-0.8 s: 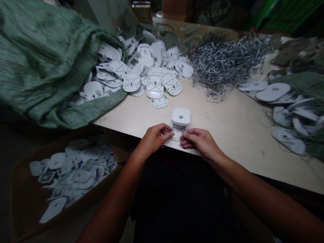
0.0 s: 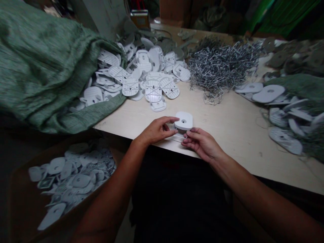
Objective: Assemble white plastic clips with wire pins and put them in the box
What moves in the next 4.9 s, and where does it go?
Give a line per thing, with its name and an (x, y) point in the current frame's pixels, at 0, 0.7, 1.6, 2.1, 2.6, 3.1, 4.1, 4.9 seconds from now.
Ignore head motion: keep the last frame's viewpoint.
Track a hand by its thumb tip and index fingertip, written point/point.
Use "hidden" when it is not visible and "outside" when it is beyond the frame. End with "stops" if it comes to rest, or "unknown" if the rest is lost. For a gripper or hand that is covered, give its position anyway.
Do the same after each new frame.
white plastic clip: (184, 122) (187, 123) (186, 121) (171, 141) (83, 166) hidden hidden hidden
ribbed white plastic clip half: (170, 88) (170, 88) (170, 88) (170, 88) (170, 88) (170, 88) (164, 88) (176, 122)
left hand: (177, 132)/(179, 121) (180, 132)/(182, 123) (179, 129)/(182, 122) (162, 149)/(163, 140) (90, 162)/(79, 160) (127, 160)/(123, 159) unknown
right hand: (185, 134)/(190, 131) (193, 133)/(198, 127) (193, 127)/(192, 121) (191, 131)/(193, 126) (192, 128)/(193, 124) (187, 125)/(189, 122) (165, 85)/(164, 88) (185, 110)/(181, 121)

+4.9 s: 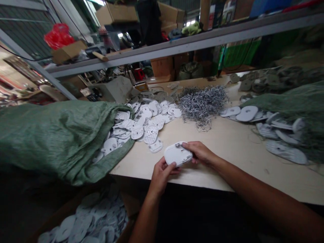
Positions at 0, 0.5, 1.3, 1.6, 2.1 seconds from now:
ribbed white plastic clip half: (177, 155) (184, 174) (178, 163) (181, 159) (186, 145)
smooth white plastic clip half: (247, 113) (247, 113) (253, 113) (258, 124) (247, 142)
smooth white plastic clip half: (231, 111) (231, 111) (231, 111) (232, 127) (229, 128)
left hand: (176, 162)/(176, 156) (176, 161)/(195, 170) (175, 155)/(185, 158) (181, 152)/(188, 154) (186, 140)/(190, 138)
right hand: (181, 144)/(181, 153) (187, 160)/(187, 158) (240, 128)/(234, 120) (244, 137)/(237, 131) (239, 132)/(239, 121)

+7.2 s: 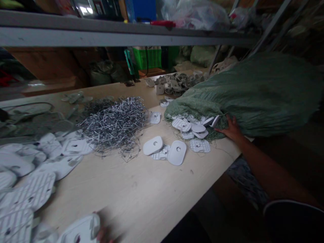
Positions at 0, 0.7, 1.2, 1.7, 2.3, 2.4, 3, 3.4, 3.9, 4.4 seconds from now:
smooth white plastic clip half: (177, 153) (177, 153) (177, 153) (177, 153) (179, 151) (178, 150) (150, 195) (139, 198) (129, 205) outside
green woven sack: (253, 95) (257, 96) (204, 112) stops
right hand: (214, 129)/(227, 115) (217, 120)/(227, 113) (194, 130)/(208, 121) (185, 136)/(193, 127) (178, 158)/(172, 144) (178, 156)/(171, 143) (147, 193)/(133, 199) (134, 220)/(123, 186) (124, 236)/(119, 195) outside/(97, 229)

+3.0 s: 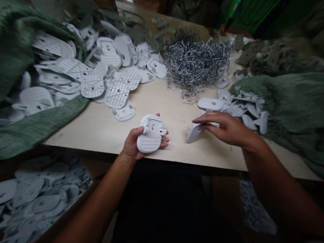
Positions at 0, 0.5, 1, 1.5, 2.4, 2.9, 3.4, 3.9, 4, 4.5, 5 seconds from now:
ribbed white plastic clip half: (150, 134) (132, 134) (139, 135) (148, 136) (146, 138) (149, 127) (151, 129) stops
smooth white plastic clip half: (195, 132) (181, 129) (178, 126) (169, 134) (160, 138) (161, 127) (153, 122) stops
left hand: (143, 127)/(160, 117) (126, 124)/(142, 114) (137, 125)/(148, 114) (152, 129)/(153, 115) (148, 128)/(154, 119) (153, 125)/(151, 111) (144, 130)/(142, 114) (135, 129)/(137, 115) (134, 129)/(137, 118) (132, 129)/(137, 120) (132, 129)/(138, 121)
right hand: (204, 125)/(193, 121) (175, 137)/(180, 112) (174, 137)/(177, 115) (163, 147)/(166, 120) (155, 159)/(162, 121) (159, 142)/(159, 112) (196, 86)/(196, 86) (194, 57)/(190, 64) (190, 67)/(188, 74) (191, 57)/(191, 59) (191, 54)/(193, 58)

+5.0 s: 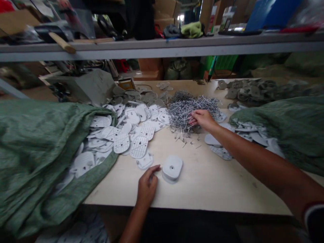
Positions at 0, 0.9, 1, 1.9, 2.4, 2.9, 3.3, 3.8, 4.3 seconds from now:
ribbed white plastic clip half: (171, 176) (171, 176) (171, 176) (171, 176) (171, 176) (176, 180) (177, 169) (178, 166) (178, 166)
smooth white plastic clip half: (172, 167) (172, 167) (172, 167) (172, 167) (172, 167) (176, 169) (177, 159) stops
wire spring pin: hidden hidden (207, 117) (208, 118) (215, 128) (208, 143) (201, 158) (190, 181) (184, 183)
left hand: (155, 176)/(159, 167) (155, 177)/(160, 168) (155, 176)/(160, 168) (155, 177)/(160, 168) (156, 176)/(160, 168) (178, 183)/(175, 164) (182, 174)/(169, 152) (192, 183)/(196, 189) (182, 181)/(181, 183)
right hand: (190, 110)/(192, 113) (199, 118)/(202, 119) (201, 116)/(203, 116) (204, 115)/(206, 114) (216, 120)/(221, 120) unknown

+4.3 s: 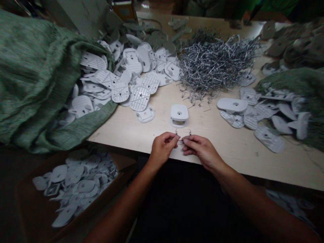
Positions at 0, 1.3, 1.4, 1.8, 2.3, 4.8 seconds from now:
ribbed white plastic clip half: (179, 122) (179, 122) (179, 122) (181, 121) (183, 121) (76, 177)
smooth white plastic clip half: (179, 112) (179, 112) (179, 112) (181, 113) (185, 112) (59, 176)
wire spring pin: (182, 139) (178, 131) (178, 132) (179, 132) (181, 129) hidden
left hand: (181, 137)/(180, 139) (175, 129)/(175, 125) (176, 129)/(176, 125) (177, 128)/(174, 123) (178, 122)/(182, 115) (80, 173)/(81, 172)
right hand: (183, 141)/(183, 141) (182, 130)/(183, 130) (183, 129)/(184, 130) (186, 128)/(188, 126) (188, 126)/(191, 123) unknown

